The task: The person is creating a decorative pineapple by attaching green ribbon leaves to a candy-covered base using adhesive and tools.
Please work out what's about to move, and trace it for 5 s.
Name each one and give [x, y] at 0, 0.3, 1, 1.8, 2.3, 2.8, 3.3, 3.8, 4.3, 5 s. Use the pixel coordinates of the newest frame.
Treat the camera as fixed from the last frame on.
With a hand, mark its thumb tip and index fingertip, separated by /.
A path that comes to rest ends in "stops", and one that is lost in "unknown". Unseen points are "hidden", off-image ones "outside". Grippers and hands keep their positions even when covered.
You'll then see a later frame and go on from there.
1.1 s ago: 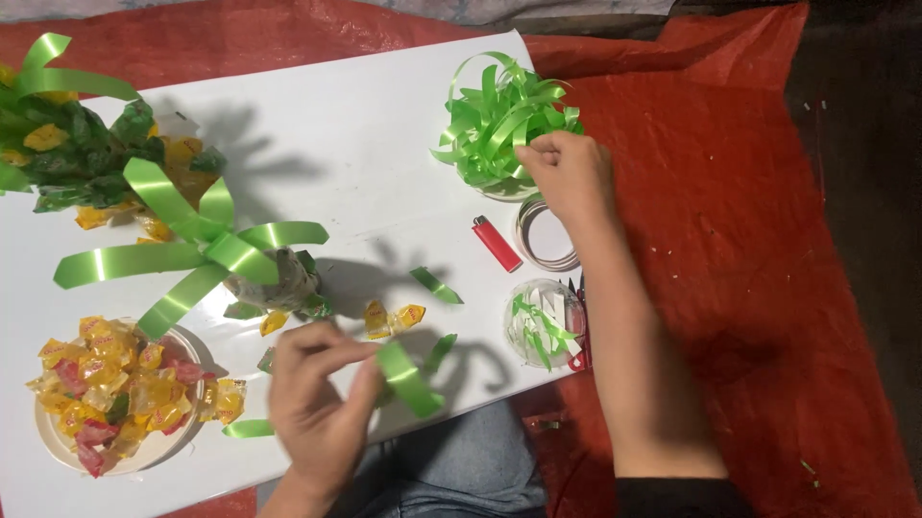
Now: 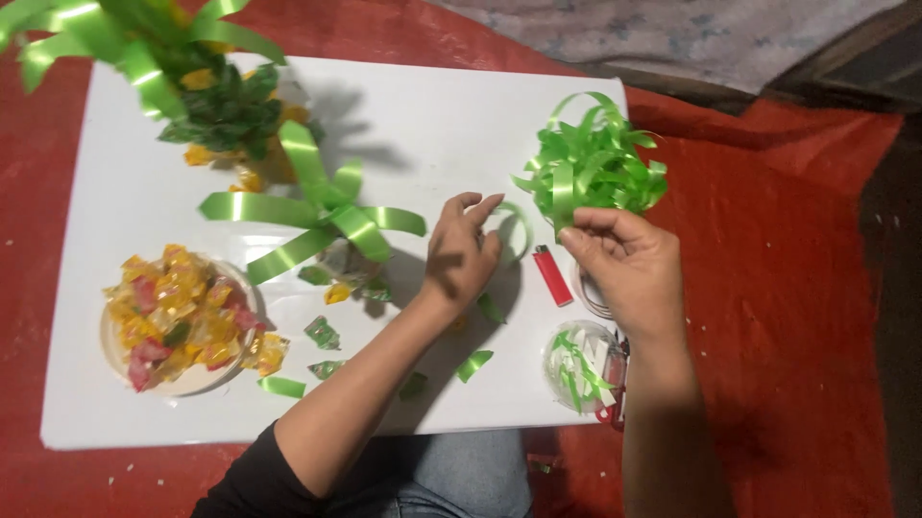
pointed green ribbon leaf: [563, 194] [545, 242] [357, 374] [360, 296] [360, 285] [367, 272] [367, 270] [370, 258] [379, 261] [377, 257]
left hand: [487, 235]/[496, 199] [473, 302]/[483, 268] [305, 376]/[345, 351] [322, 293]/[322, 280] [311, 275]/[299, 254] [331, 255]/[321, 224] [341, 255]/[317, 217] [332, 246]/[315, 215] [322, 241]/[315, 215] [320, 243]/[318, 222]
right hand: [565, 234]/[574, 213] [517, 280]/[531, 283] [346, 376]/[369, 318] [332, 288]/[332, 265] [344, 273]/[339, 252] [355, 261]/[360, 246] [337, 253]/[350, 229] [334, 245]/[344, 228] [335, 251]/[346, 231] [337, 241]/[360, 212]

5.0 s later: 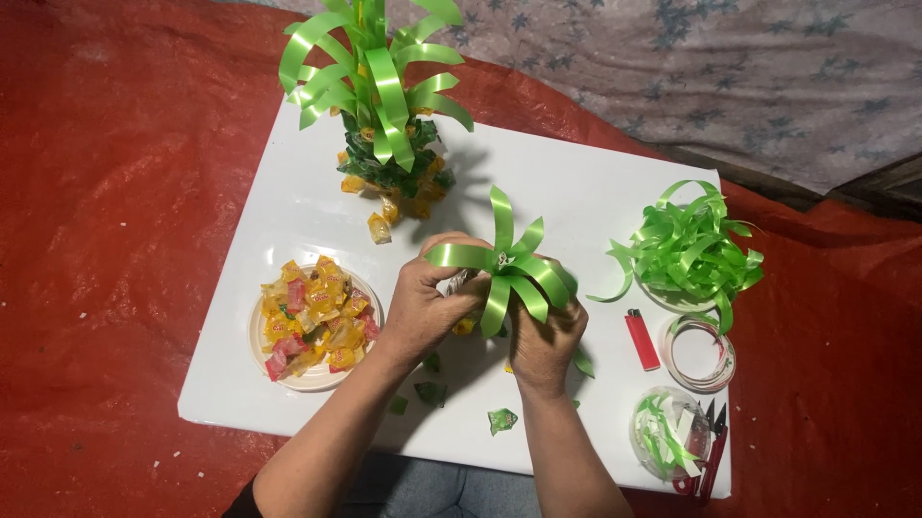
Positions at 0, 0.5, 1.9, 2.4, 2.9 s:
left hand: [490, 279]/[494, 261] [490, 278]/[494, 261] [502, 294]/[484, 269] [495, 272]/[490, 255] [493, 279]/[489, 261]

